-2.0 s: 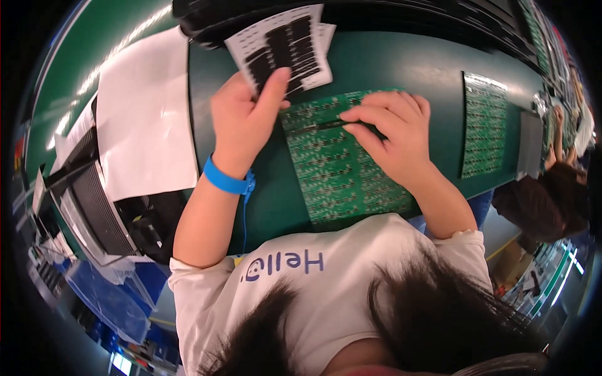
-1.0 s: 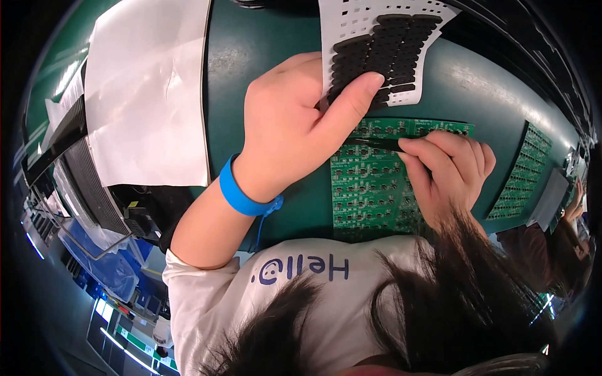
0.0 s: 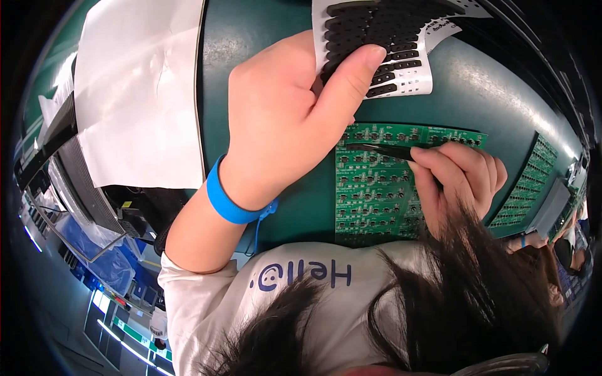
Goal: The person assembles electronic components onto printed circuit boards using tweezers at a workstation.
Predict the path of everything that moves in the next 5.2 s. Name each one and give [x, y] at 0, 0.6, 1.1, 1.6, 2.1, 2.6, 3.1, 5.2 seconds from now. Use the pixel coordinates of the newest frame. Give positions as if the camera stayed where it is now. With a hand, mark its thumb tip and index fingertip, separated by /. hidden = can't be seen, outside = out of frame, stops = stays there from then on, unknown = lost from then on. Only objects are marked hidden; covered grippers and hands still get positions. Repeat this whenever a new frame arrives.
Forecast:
white backing sheet of black pads: [378, 33] [375, 36] [382, 35] [373, 39] [366, 40] [364, 41] [381, 56] [346, 48]
black tweezers: [403, 152] [400, 152] [402, 152] [406, 155] [402, 152] [402, 151] [412, 168] [454, 147]
left hand: [372, 67]/[351, 59] [370, 65]/[353, 60] [369, 71]/[353, 56] [364, 71]/[345, 58] [367, 67]/[342, 58] [367, 67]/[344, 59] [377, 90]/[373, 72] [346, 90]/[338, 89]
right hand: [412, 161]/[416, 153] [411, 161]/[414, 151] [417, 161]/[415, 152] [416, 162]/[419, 154] [413, 161]/[418, 153] [412, 160]/[415, 152] [418, 172]/[427, 164] [462, 155]/[470, 147]

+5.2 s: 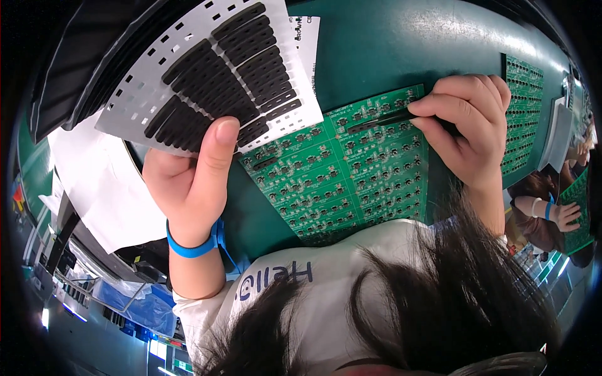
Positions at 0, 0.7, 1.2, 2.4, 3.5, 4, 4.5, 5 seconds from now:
white backing sheet of black pads: [216, 83] [213, 84] [214, 85] [213, 83] [230, 76] [228, 82] [233, 75] [208, 76]
black tweezers: [403, 115] [404, 117] [401, 116] [406, 116] [331, 104] [329, 96] [375, 119] [407, 135]
black oblong adhesive pad: hidden hidden hidden hidden [300, 105] [294, 104] [311, 144] [366, 144]
left hand: [231, 122]/[230, 121] [226, 124]/[226, 119] [228, 124]/[229, 124] [228, 124]/[226, 124] [239, 115]/[245, 110] [240, 118]/[247, 115] [242, 114]/[247, 96] [216, 113]/[217, 106]
right hand: [418, 119]/[419, 108] [418, 117]/[419, 108] [418, 119]/[419, 108] [421, 121]/[423, 109] [355, 109]/[342, 92] [354, 101]/[345, 81] [395, 123]/[395, 106] [422, 135]/[424, 127]

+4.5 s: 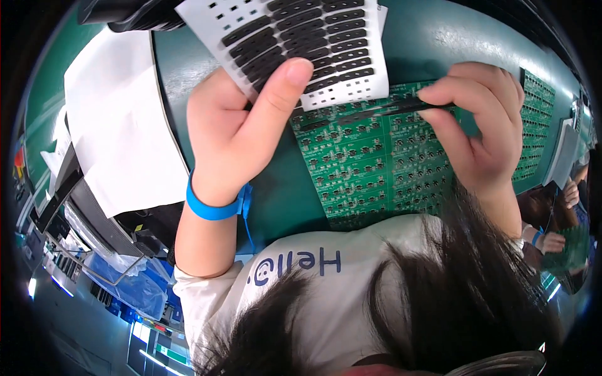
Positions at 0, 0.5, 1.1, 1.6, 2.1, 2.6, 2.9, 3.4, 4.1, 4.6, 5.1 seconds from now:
white backing sheet of black pads: [299, 36] [268, 35] [262, 39] [263, 38] [251, 41] [250, 39] [250, 39] [250, 40] [258, 31] [297, 39] [308, 41]
black tweezers: [414, 105] [435, 127] [435, 128] [434, 129] [433, 130] [435, 129] [435, 129] [434, 128] [462, 137] [428, 124] [355, 93]
black oblong adhesive pad: [356, 118] [399, 130] [400, 131] [399, 132] [398, 133] [399, 132] [399, 132] [398, 131] [409, 133] [409, 133] hidden
left hand: [305, 71]/[305, 60] [270, 70]/[268, 67] [262, 72]/[259, 68] [260, 71]/[259, 65] [245, 86]/[242, 65] [244, 87]/[240, 62] [245, 84]/[238, 58] [244, 86]/[237, 60] [245, 80]/[239, 52] [283, 55]/[293, 79] [283, 59]/[299, 51]
right hand: [430, 112]/[435, 95] [447, 130]/[451, 121] [449, 135]/[454, 123] unknown

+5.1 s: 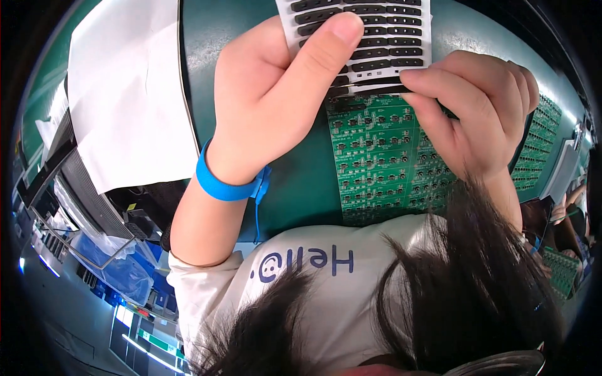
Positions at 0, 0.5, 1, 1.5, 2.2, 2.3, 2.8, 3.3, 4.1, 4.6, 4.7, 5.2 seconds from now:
white backing sheet of black pads: [362, 23] [367, 25] [368, 30] [375, 30] [371, 31] stops
black tweezers: [395, 85] [419, 108] [401, 126] [403, 127] [399, 129] [398, 130] [398, 130] [397, 130] [397, 129] [399, 130] [399, 130] [404, 131]
black oblong adhesive pad: [342, 91] [357, 110] [359, 131] [361, 132] [358, 134] stops
left hand: [337, 34]/[346, 31] [363, 24]/[379, 20] [367, 23]/[384, 19] [371, 24]/[380, 17] [334, 39]/[330, 27] [332, 39]/[326, 27] [327, 39]/[324, 27] [325, 40]/[321, 25] [360, 22]/[370, 6] [359, 25]/[374, 5] [358, 25]/[373, 7] [334, 44]/[332, 28]
right hand: [412, 92]/[413, 74] [432, 118]/[439, 104] [417, 134]/[419, 123] [416, 136]/[418, 122] [415, 135]/[416, 123] [415, 134]/[418, 123] [414, 135]/[417, 125] [414, 135]/[417, 124] [414, 135]/[417, 123] [414, 135]/[417, 127] [415, 136]/[416, 126] [419, 138]/[419, 120]

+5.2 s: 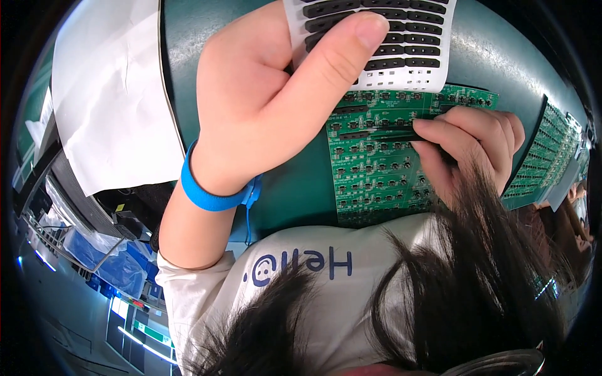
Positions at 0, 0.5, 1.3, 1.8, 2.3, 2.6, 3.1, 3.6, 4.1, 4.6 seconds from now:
white backing sheet of black pads: [374, 23] [372, 26] [368, 19] [377, 33] [382, 48] [386, 47] [387, 50] stops
black tweezers: [406, 133] [404, 134] [410, 77] [425, 108] [403, 147] [408, 156] stops
black oblong adhesive pad: hidden hidden [337, 82] [358, 107] [358, 151] stops
left hand: [336, 37]/[334, 18] [331, 37]/[329, 18] [298, 12]/[312, 26] [347, 9]/[372, 5] outside outside outside outside stops
right hand: [421, 141]/[423, 124] [421, 141]/[426, 128] [423, 91]/[438, 69] [430, 119]/[449, 104] [412, 153]/[420, 144] [413, 163]/[424, 154] [409, 159]/[419, 149] stops

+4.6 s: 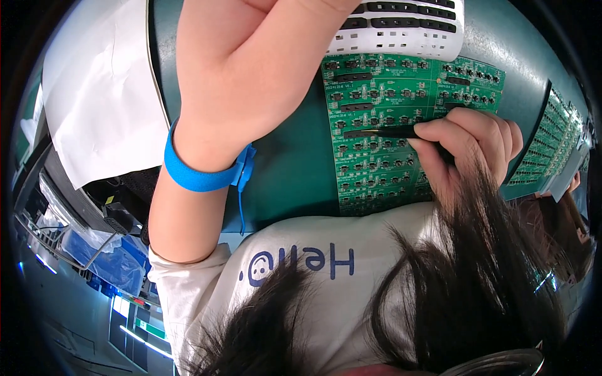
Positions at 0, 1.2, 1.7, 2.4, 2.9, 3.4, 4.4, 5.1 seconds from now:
white backing sheet of black pads: [389, 13] [395, 10] [389, 13] [386, 15] [392, 13] [382, 15] outside [380, 34]
black tweezers: [408, 131] [399, 133] [399, 132] [404, 133] [401, 132] [399, 132] [461, 56] [395, 147]
black oblong adhesive pad: hidden hidden hidden hidden hidden hidden [420, 45] [353, 146]
left hand: outside outside outside outside outside outside [360, 3]/outside outside
right hand: [412, 140]/[423, 130] [410, 142]/[418, 127] [409, 142]/[419, 128] [415, 143]/[424, 128] [411, 143]/[421, 126] [409, 141]/[419, 125] [470, 73]/[482, 56] [403, 154]/[412, 147]

